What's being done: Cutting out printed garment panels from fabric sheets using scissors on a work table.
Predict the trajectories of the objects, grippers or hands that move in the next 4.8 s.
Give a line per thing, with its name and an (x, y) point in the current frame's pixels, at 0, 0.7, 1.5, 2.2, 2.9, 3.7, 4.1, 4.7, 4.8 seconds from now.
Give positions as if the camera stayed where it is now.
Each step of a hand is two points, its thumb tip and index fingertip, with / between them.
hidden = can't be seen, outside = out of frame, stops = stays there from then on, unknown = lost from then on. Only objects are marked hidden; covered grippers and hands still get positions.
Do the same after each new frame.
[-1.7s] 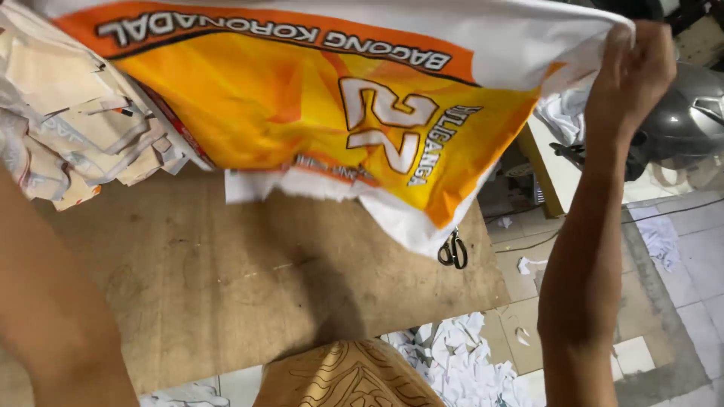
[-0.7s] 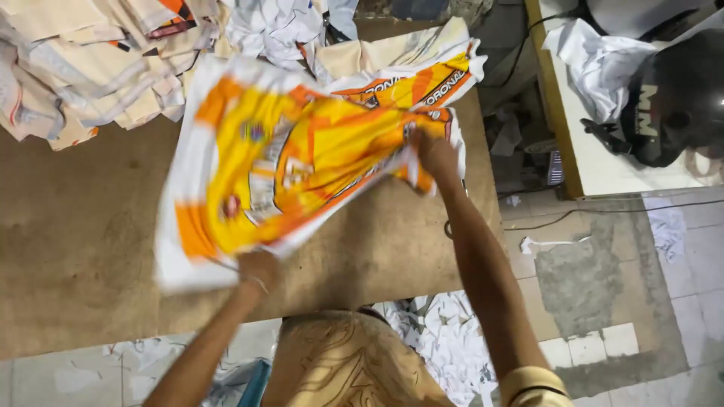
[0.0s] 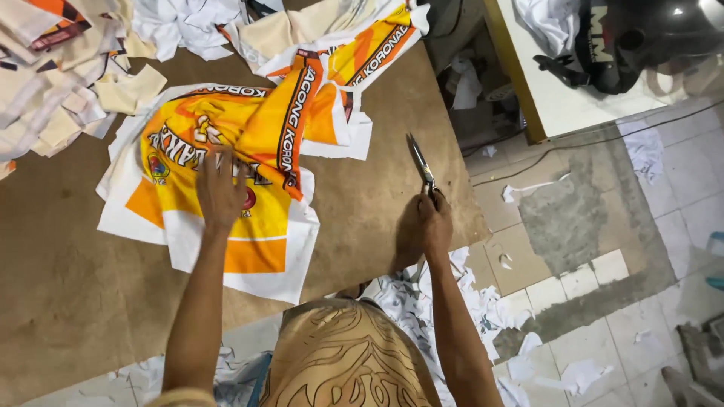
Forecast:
black-handled tailor's scissors: (425, 175) (362, 287) (288, 353) (287, 373) (273, 376) (288, 401) outside (359, 344) (357, 349)
yellow jersey front panel printed TEAM 27: (232, 175) (229, 177) (224, 200) (229, 195) (220, 217) (203, 203) (187, 190) (301, 208) (293, 204)
left hand: (246, 169)/(230, 151) (301, 283)/(305, 254) (278, 305)/(280, 299) (291, 310)/(289, 307) (225, 375)/(224, 371) unknown
right hand: (417, 206)/(423, 191) (351, 305)/(360, 300) (306, 365)/(268, 364) (326, 392)/(271, 378) (310, 398)/(250, 382) unknown

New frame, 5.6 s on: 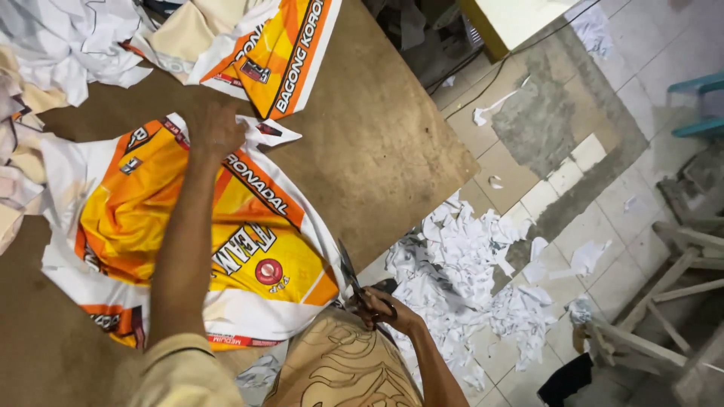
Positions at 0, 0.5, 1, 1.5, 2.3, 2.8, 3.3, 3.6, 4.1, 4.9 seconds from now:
black-handled tailor's scissors: (356, 286) (367, 277) (387, 278) (402, 292) (382, 247) (396, 188) (441, 132) (391, 180) (259, 64) (387, 95)
yellow jersey front panel printed TEAM 27: (209, 226) (201, 211) (196, 211) (195, 207) (212, 211) (234, 219) (242, 266) (237, 263) (185, 294) (196, 40)
yellow jersey back panel printed HULIGANGA 27: (102, 311) (102, 311) (102, 311) (102, 311) (102, 311) (102, 311) (102, 311) (102, 311) (102, 311) (251, 219)
left hand: (244, 128)/(238, 109) (305, 208)/(273, 187) (346, 271)/(377, 279) (340, 254)/(365, 243) (340, 306)/(342, 321) (315, 375)/(316, 378) outside (291, 278)/(264, 279) (112, 357)/(129, 342) (275, 258)/(241, 256)
right hand: (367, 292)/(355, 288) (386, 283)/(375, 297) (407, 275)/(383, 290) (420, 277)/(390, 298) (398, 229)/(366, 252) (414, 172)/(378, 193) (434, 134)/(426, 144) (379, 204)/(384, 187) (295, 94)/(293, 65) (385, 115)/(390, 93)

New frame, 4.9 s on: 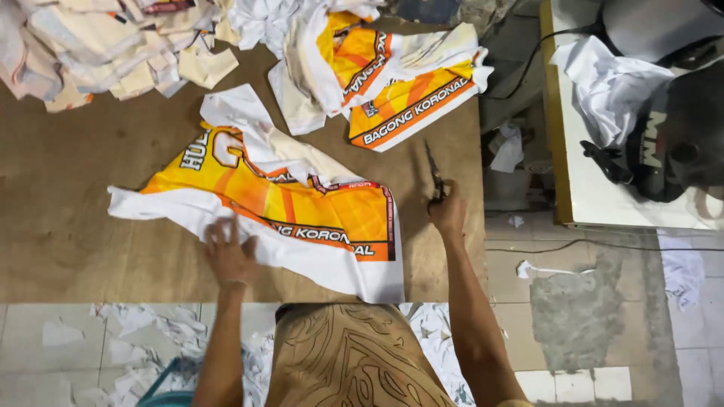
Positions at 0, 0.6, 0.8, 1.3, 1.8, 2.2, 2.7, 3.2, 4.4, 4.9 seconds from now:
yellow jersey back panel printed HULIGANGA 27: (271, 198) (281, 202) (244, 200) (263, 257) (85, 294) (247, 212) (303, 207) (315, 145) (250, 157) (261, 128)
left hand: (262, 237)/(240, 216) (199, 221)/(200, 211) (218, 187)/(227, 180) (158, 346)/(186, 321) outside/(5, 215) (149, 104)/(152, 86) (308, 150)/(301, 121) (321, 79)/(308, 62) (109, 214)/(78, 205) (105, 100)/(82, 78)
right hand: (427, 196)/(442, 183) (424, 202)/(429, 187) (304, 183)/(294, 152) (446, 315)/(443, 317) (233, 342)/(236, 329) (377, 159)/(392, 155) (320, 147)/(337, 124) (335, 75)/(349, 55) (379, 236)/(412, 241) (449, 147)/(449, 147)

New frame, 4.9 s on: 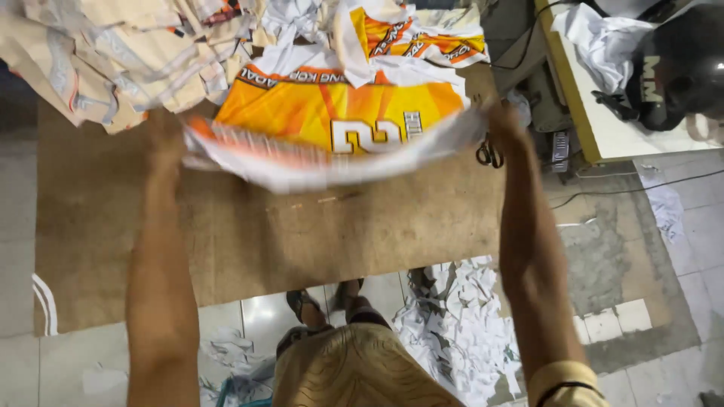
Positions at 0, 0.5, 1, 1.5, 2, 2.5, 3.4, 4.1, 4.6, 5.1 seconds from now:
yellow jersey back panel printed HULIGANGA 27: (328, 124) outside (305, 68) (328, 159) (334, 182) (329, 185) (326, 187) (327, 193) (333, 179) (333, 173)
left hand: (175, 121)/(151, 103) outside (189, 148)/(161, 133) (186, 254)/(181, 244) (197, 218)/(175, 201) (252, 123)/(234, 114) (247, 229)/(233, 210) (207, 210)/(207, 206) (211, 141)/(216, 140) (207, 120)/(209, 122)
right hand: (497, 115)/(495, 116) outside (458, 139)/(463, 125) (467, 222)/(467, 213) (461, 197)/(463, 193) (419, 130)/(421, 120) (428, 217)/(446, 200) (456, 183)/(460, 181) (451, 132)/(453, 131) (447, 110)/(449, 112)

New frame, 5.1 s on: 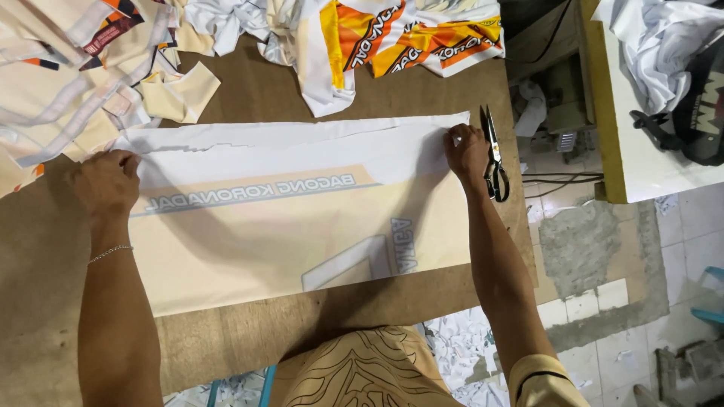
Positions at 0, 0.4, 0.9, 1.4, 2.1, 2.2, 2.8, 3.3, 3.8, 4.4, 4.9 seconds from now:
black-handled tailor's scissors: (494, 158) (494, 158) (494, 158) (494, 158) (494, 158) (494, 158) (494, 158) (494, 158) (494, 158) (500, 188) (463, 243)
yellow jersey back panel printed HULIGANGA 27: (305, 209) (306, 208) (306, 201) (301, 199) (307, 204) (307, 204) (308, 203) (304, 201) (289, 234) (311, 239) (345, 193)
left hand: (130, 160)/(134, 161) (131, 148)/(126, 151) (162, 201)/(156, 197) (122, 184)/(103, 177) (122, 162)/(115, 157) (122, 156)/(120, 154) (123, 151)/(107, 147) (301, 210)/(277, 182) (426, 251)/(412, 215) (461, 279)/(447, 248) (434, 234)/(430, 225)
right hand: (448, 134)/(450, 133) (449, 133)/(452, 132) (441, 140)/(446, 131) (423, 209)/(426, 204) (423, 253)/(437, 239) (422, 253)/(436, 239) (427, 254)/(440, 240) (412, 258)/(424, 246) (447, 238)/(455, 221) (502, 217)/(501, 204) (449, 267)/(460, 257)

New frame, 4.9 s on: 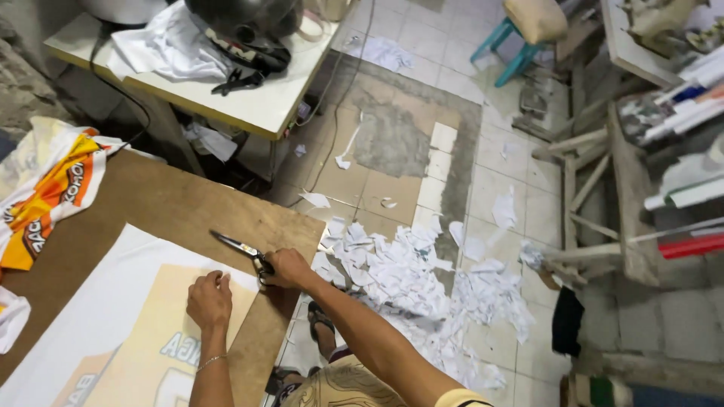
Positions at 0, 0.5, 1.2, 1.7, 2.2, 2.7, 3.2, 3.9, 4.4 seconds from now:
black-handled tailor's scissors: (251, 254) (265, 257) (286, 268) (289, 297) (267, 295) (271, 295) (255, 293) (233, 297) (245, 278)
yellow jersey back panel printed HULIGANGA 27: (130, 339) (116, 375) outside outside outside outside outside outside outside
left hand: (226, 275)/(219, 274) (225, 281)/(227, 281) (233, 283)/(216, 273) (226, 291)/(195, 277) (225, 294)/(194, 280) (224, 293)/(194, 280) (223, 293)/(191, 281) (213, 297)/(188, 283) (223, 295)/(186, 281)
right hand: (265, 278)/(268, 261) (270, 288)/(280, 270) (301, 296)/(306, 276) (304, 318)/(306, 298) (275, 320)/(290, 298) (281, 320)/(291, 302) (259, 323)/(279, 304) (235, 323)/(249, 315) (277, 298)/(273, 277)

